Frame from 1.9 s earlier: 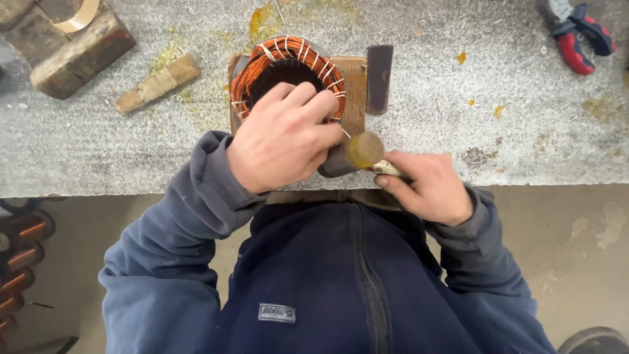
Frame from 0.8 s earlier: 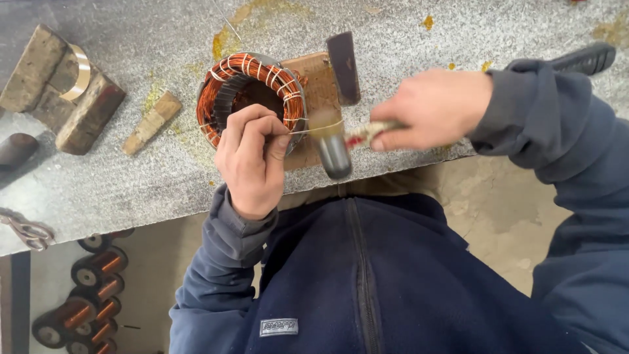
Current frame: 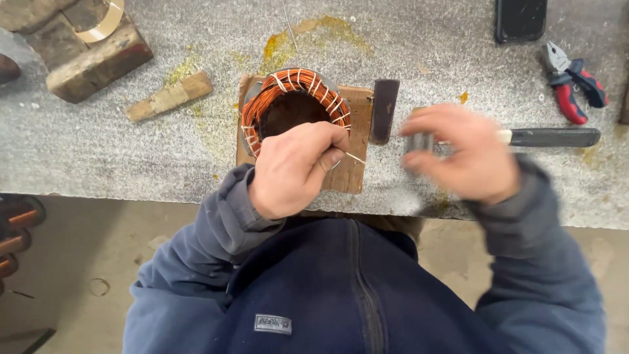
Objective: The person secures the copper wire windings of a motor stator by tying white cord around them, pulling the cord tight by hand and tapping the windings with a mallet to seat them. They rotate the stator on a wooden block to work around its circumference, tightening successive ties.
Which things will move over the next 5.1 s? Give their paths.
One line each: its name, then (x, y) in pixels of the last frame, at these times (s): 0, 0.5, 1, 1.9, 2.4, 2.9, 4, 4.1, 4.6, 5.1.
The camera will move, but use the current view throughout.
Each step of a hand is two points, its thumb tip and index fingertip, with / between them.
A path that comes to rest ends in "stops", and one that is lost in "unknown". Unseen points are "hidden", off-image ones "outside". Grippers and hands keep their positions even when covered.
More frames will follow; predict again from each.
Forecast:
motor stator with copper windings: (295, 116) (286, 117) (286, 120) (285, 124) stops
white tying cord: (355, 157) (338, 144) (324, 151) (317, 177) (317, 193) (297, 204) (307, 171) (297, 187) (324, 171) (323, 182)
left hand: (340, 154)/(341, 144) (335, 171)/(325, 142) (324, 154)/(297, 166) (314, 172)/(304, 165) (305, 174)/(304, 166) (303, 174)/(302, 167) (291, 174)/(302, 162) (292, 174)/(303, 163) (292, 181)/(298, 170) (292, 179)/(298, 166)
right hand: (403, 157)/(405, 130) (350, 152)/(352, 166) (331, 148)/(347, 172) (325, 229)/(343, 215) (315, 172)/(319, 162) (315, 173)/(321, 177) (309, 173)/(319, 162) (305, 180)/(312, 172) (335, 189)/(341, 177) (349, 207)/(351, 210)

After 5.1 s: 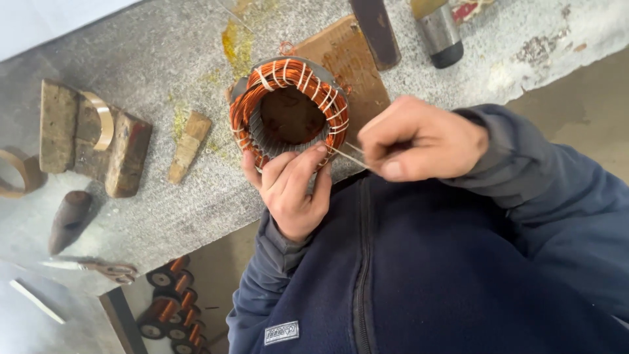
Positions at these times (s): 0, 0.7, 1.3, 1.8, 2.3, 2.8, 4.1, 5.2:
motor stator with copper windings: (289, 116) (288, 111) (284, 116) (290, 119) (295, 90) (283, 91) (283, 92) (273, 100)
white tying cord: (350, 154) (319, 154) (324, 163) (342, 170) (358, 175) (351, 149) (358, 154) (382, 122)
left hand: (322, 160)/(319, 149) (330, 153)/(317, 145) (335, 143)/(321, 144) (346, 135)/(327, 142) (351, 99)/(310, 111) (348, 90)/(316, 108) (353, 95)/(314, 113) (330, 134)/(319, 123)
right hand: (386, 175)/(391, 172) (330, 177)/(306, 167) (353, 124)/(375, 138) (401, 159)/(411, 152) (396, 178)/(391, 173) (350, 92)/(384, 105) (445, 157)/(427, 147) (359, 106)/(331, 103)

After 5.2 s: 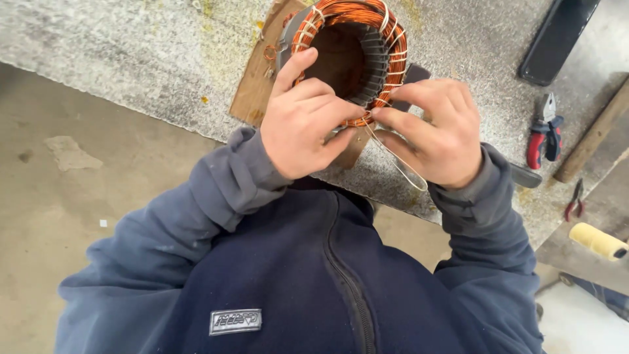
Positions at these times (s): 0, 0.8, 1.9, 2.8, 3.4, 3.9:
motor stator with copper windings: (346, 59) (347, 54) (352, 67) (356, 75) stops
white tying cord: (395, 159) (387, 161) (384, 167) (366, 160) (357, 151) (349, 157)
left hand: (349, 129)/(358, 114) (358, 119)/(362, 113) (363, 121)/(359, 121) (361, 120)/(354, 121) (353, 113)/(366, 99) (349, 115)/(363, 105)
right hand: (382, 133)/(381, 112) (376, 117)/(370, 119) (376, 126)/(390, 118) (386, 123)/(393, 119) (379, 133)/(387, 123) (384, 126)/(389, 114)

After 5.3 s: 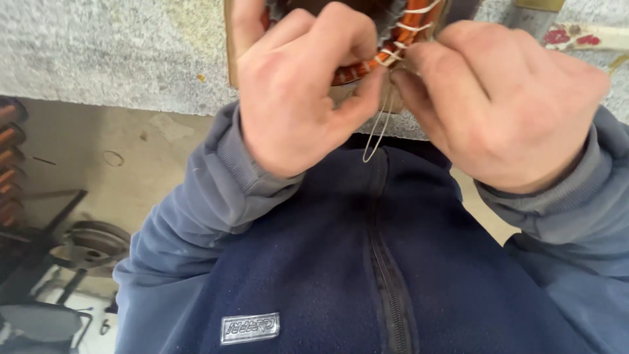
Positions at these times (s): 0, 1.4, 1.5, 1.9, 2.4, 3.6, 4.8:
motor stator with copper windings: (356, 14) outside outside outside outside outside outside
white tying cord: (379, 123) (405, 44) (403, 41) (387, 42) (383, 139) hidden hidden
left hand: (360, 71)/(360, 57) (343, 65)/(343, 63) (340, 64)/(342, 64) (348, 66)/(352, 63) (375, 67)/(367, 67) (377, 87)/(366, 83) (371, 78)/(360, 72)
right hand: (420, 69)/(422, 41) (448, 67)/(436, 55) (449, 60)/(438, 49) (412, 52)/(395, 9) (414, 58)/(430, 46) (388, 34)/(406, 16) (392, 50)/(424, 71)

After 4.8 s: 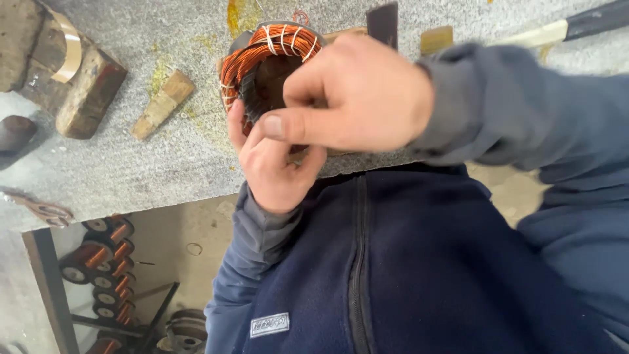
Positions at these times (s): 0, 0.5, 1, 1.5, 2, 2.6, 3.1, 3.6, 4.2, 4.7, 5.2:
motor stator with copper windings: (275, 81) (280, 84) (280, 84) (262, 77) (271, 77) (272, 92) (275, 95) (286, 103) (294, 105) stops
white tying cord: hidden (327, 113) (330, 124) (331, 133) (332, 141) hidden hidden hidden (317, 161) (297, 141) (304, 156)
dark flat blade: (382, 26) (382, 26) (382, 26) (382, 26) (382, 26) (382, 26) (382, 26) (382, 26) (381, 50) (407, 92) (385, 123)
left hand: (314, 136)/(303, 136) (327, 140)/(328, 128) (327, 145)/(316, 147) (330, 128)/(312, 132) (324, 125)/(304, 124) (321, 115)/(311, 130) (325, 122)/(311, 141) (339, 158)/(309, 168) (313, 166)/(267, 174) (276, 135)/(264, 148) (262, 157)/(270, 165)
right hand: (274, 131)/(316, 129) (323, 146)/(343, 148) (347, 109)/(335, 99) (296, 101)/(208, 39) (289, 108)/(226, 32) (298, 104)/(248, 52) (300, 113)/(252, 60) (325, 162)/(319, 145) (386, 63)/(371, 1) (409, 105)/(419, 82) (413, 136)/(409, 144)

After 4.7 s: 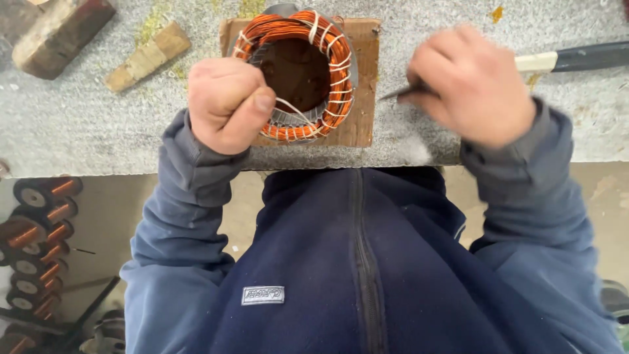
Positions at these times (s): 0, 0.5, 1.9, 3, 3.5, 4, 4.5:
motor stator with copper windings: (293, 75) (293, 75) (298, 83) (295, 72) (298, 76) (297, 58) (298, 67)
white tying cord: (293, 110) (296, 130) (310, 112) (295, 103) (300, 106) (294, 93) (296, 101)
dark flat blade: (405, 92) (376, 118) (385, 114) (348, 94) (359, 90) (347, 76) (352, 71)
left hand: (272, 97)/(255, 113) (252, 119)/(257, 135) (281, 118)/(260, 123) (277, 108)/(240, 90) (272, 106)/(252, 96) (275, 90)/(251, 83) (276, 102)/(245, 89)
right hand: (407, 103)/(422, 78) (407, 134)/(403, 139) (402, 130)/(400, 111) (370, 119)/(359, 139) (471, 82)/(427, 114) (385, 114)/(382, 117) (451, 59)/(422, 91)

